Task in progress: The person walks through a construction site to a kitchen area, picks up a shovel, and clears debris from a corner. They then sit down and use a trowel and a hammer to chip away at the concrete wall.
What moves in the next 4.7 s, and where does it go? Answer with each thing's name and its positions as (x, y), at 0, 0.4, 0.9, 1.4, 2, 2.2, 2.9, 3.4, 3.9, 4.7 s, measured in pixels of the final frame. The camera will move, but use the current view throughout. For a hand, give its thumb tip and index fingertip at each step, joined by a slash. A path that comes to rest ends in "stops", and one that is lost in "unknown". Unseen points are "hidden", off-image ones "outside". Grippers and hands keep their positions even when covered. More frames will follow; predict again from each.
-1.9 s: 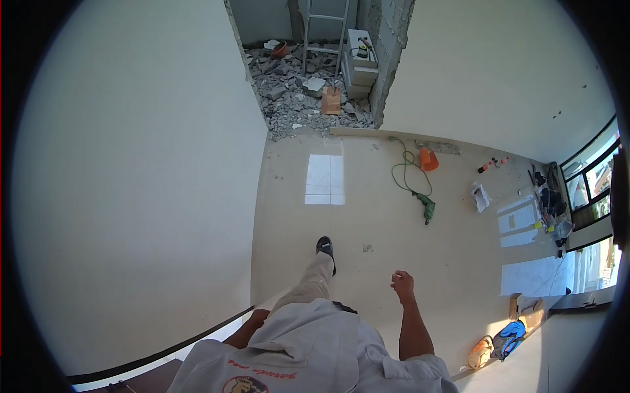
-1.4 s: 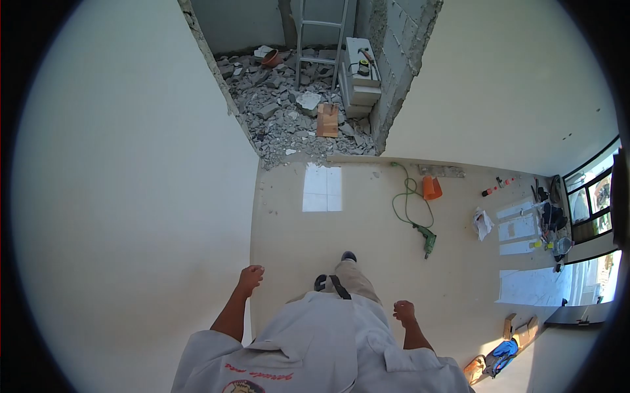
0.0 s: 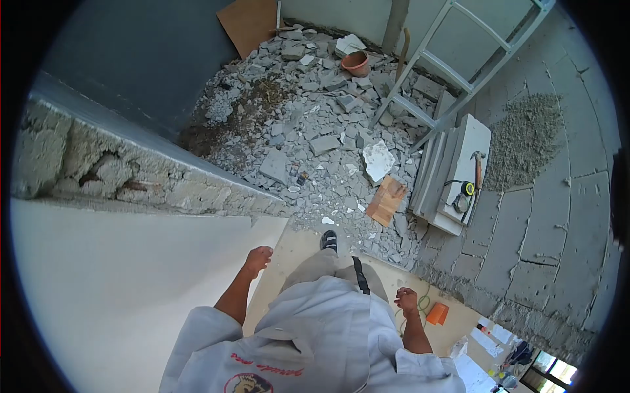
left hand: (272, 251)/(272, 252) (289, 229)/(288, 232) (293, 154)/(293, 160) (276, 139)/(278, 142) (251, 125)/(255, 127) (237, 105)/(240, 110) (196, 93)/(197, 97) (182, 90)/(182, 93) (181, 85)/(181, 89) (188, 89)/(189, 92)
right hand: (398, 292)/(398, 291) (406, 246)/(405, 246) (386, 132)/(385, 134) (320, 98)/(319, 97) (259, 68)/(266, 67) (236, 54)/(244, 53) (218, 51)/(225, 50) stops

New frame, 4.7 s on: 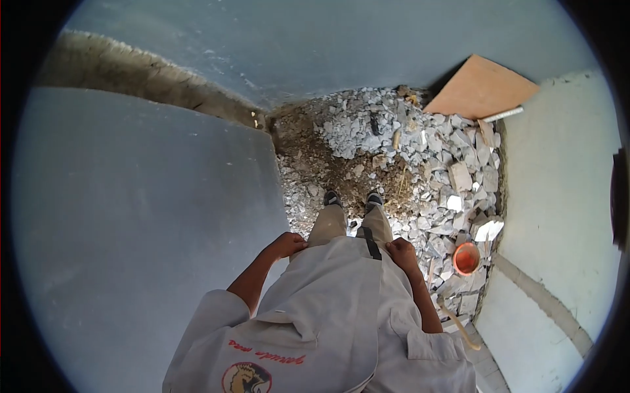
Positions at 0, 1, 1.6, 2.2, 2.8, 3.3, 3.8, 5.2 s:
wooden-handled shovel (hoe): (456, 322) (456, 322) (456, 322) (455, 320) (463, 311) (416, 251) (320, 155) (324, 160)
left hand: (307, 245)/(305, 247) (334, 276)/(329, 278) (388, 319)/(383, 322) (380, 322)/(377, 321) (389, 305)/(386, 300) (407, 265)/(398, 261) (338, 165)/(334, 167) (345, 167)/(337, 167)
right hand: (389, 245)/(392, 246) (404, 270)/(408, 268) (446, 302)/(445, 301) (466, 344)/(471, 338) (482, 337)/(483, 335) (442, 316)/(444, 310) (345, 197)/(349, 199) (356, 213)/(360, 209)

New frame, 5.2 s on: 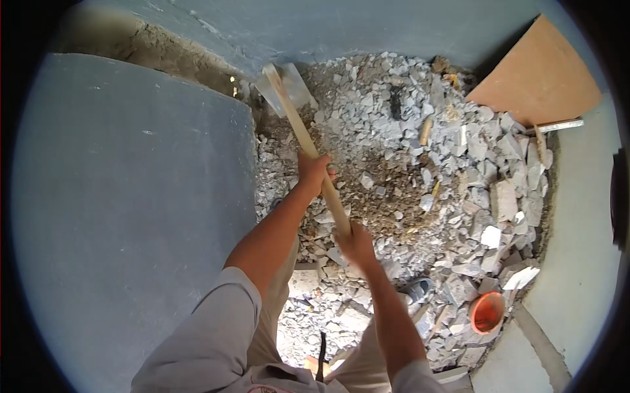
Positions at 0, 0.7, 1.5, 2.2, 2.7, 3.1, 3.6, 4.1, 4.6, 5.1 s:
wooden-handled shovel (hoe): (305, 142) (420, 211) (360, 214) (399, 303) (318, 224) (358, 316) (315, 231) (378, 235) (428, 305) (291, 172)
left hand: (330, 154)/(317, 154) (436, 257)/(421, 249) (365, 220)/(355, 218) (411, 307)/(407, 310) (330, 233)/(323, 234) (368, 315)/(364, 315) (333, 227)/(329, 230) (392, 250)/(383, 247) (436, 287)/(433, 290) (325, 200)/(307, 191)
right hand: (337, 241)/(347, 236) (426, 299)/(432, 299) (360, 286)/(369, 284) (412, 388)/(418, 386) (326, 302)/(336, 298) (378, 385)/(384, 383) (356, 316)/(362, 309) (390, 296)/(396, 292) (446, 390)/(452, 390) (320, 247)/(331, 248)

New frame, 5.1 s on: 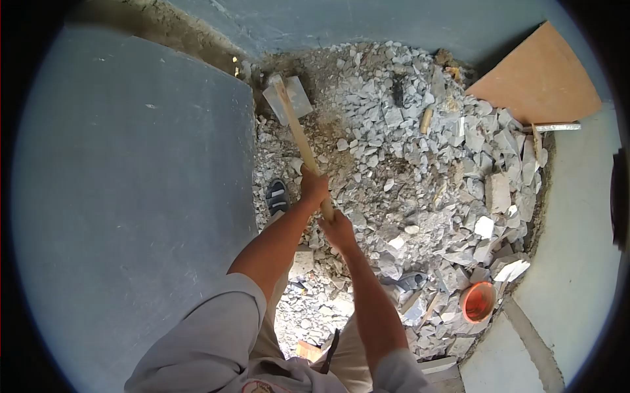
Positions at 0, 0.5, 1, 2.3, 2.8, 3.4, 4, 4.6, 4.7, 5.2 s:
wooden-handled shovel (hoe): (302, 144) (376, 226) (402, 273) (366, 252) (326, 108) (356, 212) (320, 109) (352, 191) (342, 181) (369, 192)
left hand: (327, 179)/(310, 169) (390, 260)/(371, 247) (421, 278)/(417, 277) (381, 258)/(377, 259) (347, 125)/(344, 127) (374, 220)/(371, 224) (343, 123)/(338, 125) (367, 211)/(365, 211) (360, 209)/(357, 209) (376, 222)/(366, 215)
right hand: (321, 225)/(332, 227) (379, 308)/(381, 313) (410, 381)/(417, 378) (382, 364)/(390, 357) (358, 172)/(363, 168) (382, 301)/(389, 298) (354, 169)/(358, 165) (357, 287)/(364, 283) (350, 284)/(357, 279) (361, 266)/(363, 268)

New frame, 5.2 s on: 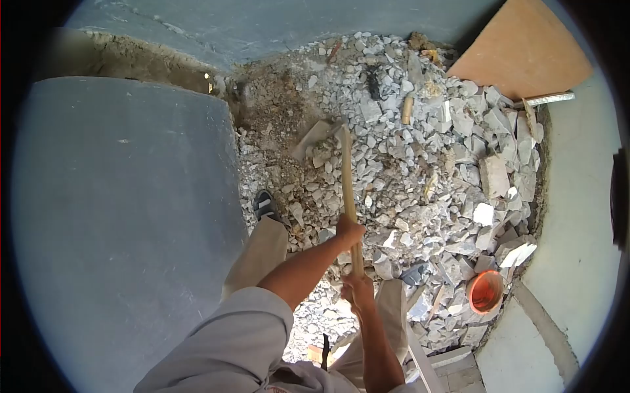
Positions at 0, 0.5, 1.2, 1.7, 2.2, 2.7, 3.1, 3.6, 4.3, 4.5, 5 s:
wooden-handled shovel (hoe): (348, 196) (407, 238) (422, 228) (464, 276) (474, 278) (496, 261) (498, 260) (498, 262) (504, 265) stops
left hand: (360, 226)/(350, 220) (461, 286)/(455, 290) (493, 284)/(488, 284) (419, 298)/(413, 278) (252, 304)/(252, 296) (231, 317)/(231, 305) (230, 318)/(229, 306) (232, 323)/(229, 308) (265, 364)/(250, 350) (267, 378)/(251, 370) (200, 330)/(199, 324)
right hand: (345, 275)/(348, 276) (445, 365)/(448, 363) (454, 387)/(459, 385) (487, 389)/(484, 392) (506, 379)/(501, 382) (541, 332)/(538, 335) (545, 325)/(541, 327) (531, 336)/(533, 335) (504, 357)/(507, 354) (425, 382)/(427, 377) (375, 387)/(382, 386)

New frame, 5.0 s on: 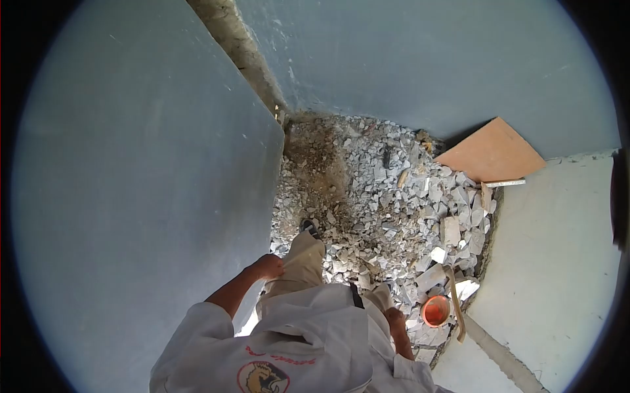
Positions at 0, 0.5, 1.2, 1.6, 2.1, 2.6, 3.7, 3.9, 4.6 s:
left hand: (284, 272)/(278, 270) (274, 242)/(267, 242) (281, 189)/(278, 192) (273, 176)/(271, 178) (278, 172)/(276, 175) (295, 171)/(291, 177) (300, 161)/(292, 168) (303, 142)/(299, 149) (295, 123)/(293, 119)
right hand: (383, 311)/(385, 313) (363, 244)/(369, 249) (356, 177)/(365, 179) (347, 155)/(356, 157) (352, 155)/(356, 155) (364, 157)/(373, 162) (358, 152)/(365, 155) (349, 137)/(353, 137) (332, 116)/(334, 115)

